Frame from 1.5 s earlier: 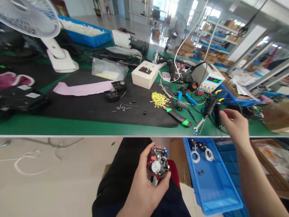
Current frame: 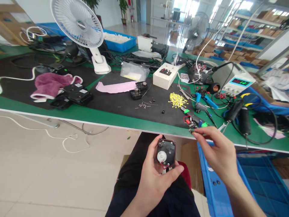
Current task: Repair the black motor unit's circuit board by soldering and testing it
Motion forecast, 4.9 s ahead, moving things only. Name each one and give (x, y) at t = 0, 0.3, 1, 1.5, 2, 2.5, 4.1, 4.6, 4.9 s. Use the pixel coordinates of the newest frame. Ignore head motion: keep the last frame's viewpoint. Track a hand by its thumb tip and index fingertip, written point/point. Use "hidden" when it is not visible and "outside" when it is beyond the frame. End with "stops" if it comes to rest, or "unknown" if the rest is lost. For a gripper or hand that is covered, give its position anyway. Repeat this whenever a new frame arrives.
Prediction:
black motor unit: (166, 154) (163, 154) (145, 152) (144, 152) (152, 150) (158, 151) hidden (174, 155) (168, 146)
small circuit board with red wires: (192, 124) (165, 106) (160, 107) stops
coiled white cable: hidden hidden (155, 181) (158, 156) (168, 159) (174, 163) hidden (189, 166) (194, 160)
silver wrench: (223, 127) (223, 127) (223, 127) (223, 127) (214, 132) (239, 127) (195, 171) (200, 186) (172, 178)
left hand: (180, 166)/(162, 138) (179, 169)/(158, 137) (158, 168)/(143, 142) (155, 156)/(136, 134) (164, 158)/(147, 138) (170, 160)/(152, 140) unknown
right hand: (196, 135)/(195, 134) (169, 111)/(168, 111) (162, 158)/(159, 152) (223, 125)/(221, 124) (211, 144)/(206, 138) (245, 132)/(247, 130) (202, 168)/(190, 165) (194, 191)/(196, 187) (170, 215)/(165, 206)

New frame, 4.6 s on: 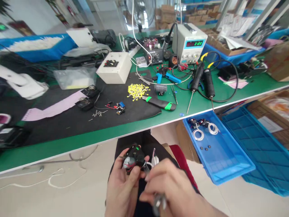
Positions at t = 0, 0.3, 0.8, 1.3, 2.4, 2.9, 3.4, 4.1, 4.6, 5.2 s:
black motor unit: (134, 157) (116, 155) (84, 181) (101, 176) (109, 178) (146, 169) (138, 189) outside outside (136, 182)
coiled white cable: (154, 160) (152, 154) (114, 191) (116, 193) (115, 211) (99, 189) outside outside outside hidden
silver wrench: (153, 186) (128, 187) (147, 111) (144, 111) stops
left hand: (139, 167)/(130, 150) (106, 164)/(118, 153) (93, 187)/(81, 168) (105, 182)/(98, 163) (120, 185)/(106, 160) (143, 178)/(132, 155) (132, 182)/(142, 175) (129, 199)/(142, 195) (121, 204)/(133, 207) (118, 203)/(123, 199)
right hand: (146, 194)/(147, 189) outside (140, 120)/(138, 115) (175, 90)/(178, 89) (181, 112)/(184, 112) (133, 192)/(143, 155) (147, 205)/(123, 177) outside/(124, 214) unknown

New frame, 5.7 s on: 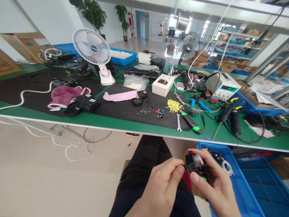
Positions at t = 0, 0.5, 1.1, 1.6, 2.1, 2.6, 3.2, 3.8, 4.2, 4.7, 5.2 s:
black motor unit: (195, 165) (198, 163) (216, 155) (208, 162) (200, 147) (182, 144) (166, 142) (160, 130) (167, 133) (170, 134) (171, 135)
coiled white cable: (162, 185) (153, 173) (164, 155) (125, 125) (120, 116) (123, 117) stops
metal tweezers: (203, 120) (203, 120) (203, 120) (203, 120) (203, 120) (203, 120) (203, 120) (224, 147) (212, 160) (203, 166) (206, 170)
left hand: (182, 169)/(187, 173) (181, 171)/(185, 168) (164, 158)/(162, 158) (125, 121)/(122, 114) (144, 115)/(144, 114) (176, 145)/(180, 139) (159, 143)/(163, 140) (150, 132)/(163, 132) (156, 135)/(169, 134) (159, 137)/(171, 134) (159, 138)/(172, 136)
right hand: (190, 173)/(192, 153) (195, 170)/(196, 153) (220, 145)/(200, 146) (213, 152)/(196, 151) (204, 137)/(190, 140) (179, 148)/(183, 130) (200, 115)/(203, 115) (221, 137)/(219, 133) (206, 164)/(204, 155) (190, 163)/(190, 159) (189, 166)/(189, 161)

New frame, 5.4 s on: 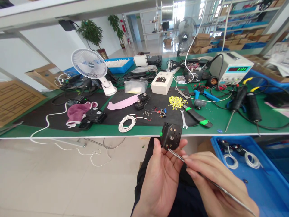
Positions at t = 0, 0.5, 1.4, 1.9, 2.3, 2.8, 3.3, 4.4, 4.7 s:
black motor unit: (171, 136) (171, 135) (165, 134) (152, 135) (152, 136) (147, 137) (148, 139) (157, 144) (160, 144)
metal tweezers: (210, 181) (207, 184) (200, 161) (186, 173) (167, 171) (165, 160) (172, 125) (187, 128) (213, 117)
tiny red plug: hidden hidden (167, 145) (157, 143) (157, 143) (164, 141) (167, 121) (171, 121) (171, 121)
left hand: (159, 142)/(174, 138) (159, 142)/(175, 139) (158, 142)/(167, 136) (145, 142)/(158, 136) (145, 143)/(160, 138) (143, 144)/(153, 139) (148, 147)/(146, 139) (162, 153)/(152, 139) (167, 150)/(156, 138)
right hand: (190, 171)/(186, 167) (193, 180)/(189, 174) (193, 161)/(195, 154) (182, 166)/(177, 163) (174, 171)/(165, 169) (174, 167)/(165, 161) (171, 123)/(168, 122) (189, 127)/(188, 123) (213, 115)/(211, 111)

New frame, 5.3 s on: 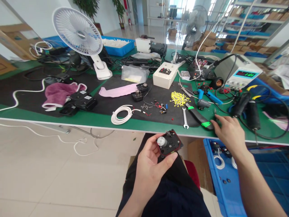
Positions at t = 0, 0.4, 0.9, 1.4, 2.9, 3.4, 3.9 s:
black motor unit: (169, 143) (172, 147) (177, 151) (176, 152) (137, 152) (154, 162) (170, 172)
black plastic cover: (68, 110) (68, 110) (68, 110) (68, 110) (68, 110) (57, 114) (80, 145)
left hand: (175, 153)/(165, 136) (179, 161)/(165, 139) (182, 163)/(172, 141) (177, 160)/(173, 143) (138, 178)/(129, 147) (57, 108)/(43, 106) (59, 161)/(65, 137)
right hand: (213, 121)/(216, 116) (220, 125)/(221, 120) (191, 162)/(188, 144) (185, 153)/(175, 149) (156, 170)/(154, 146) unknown

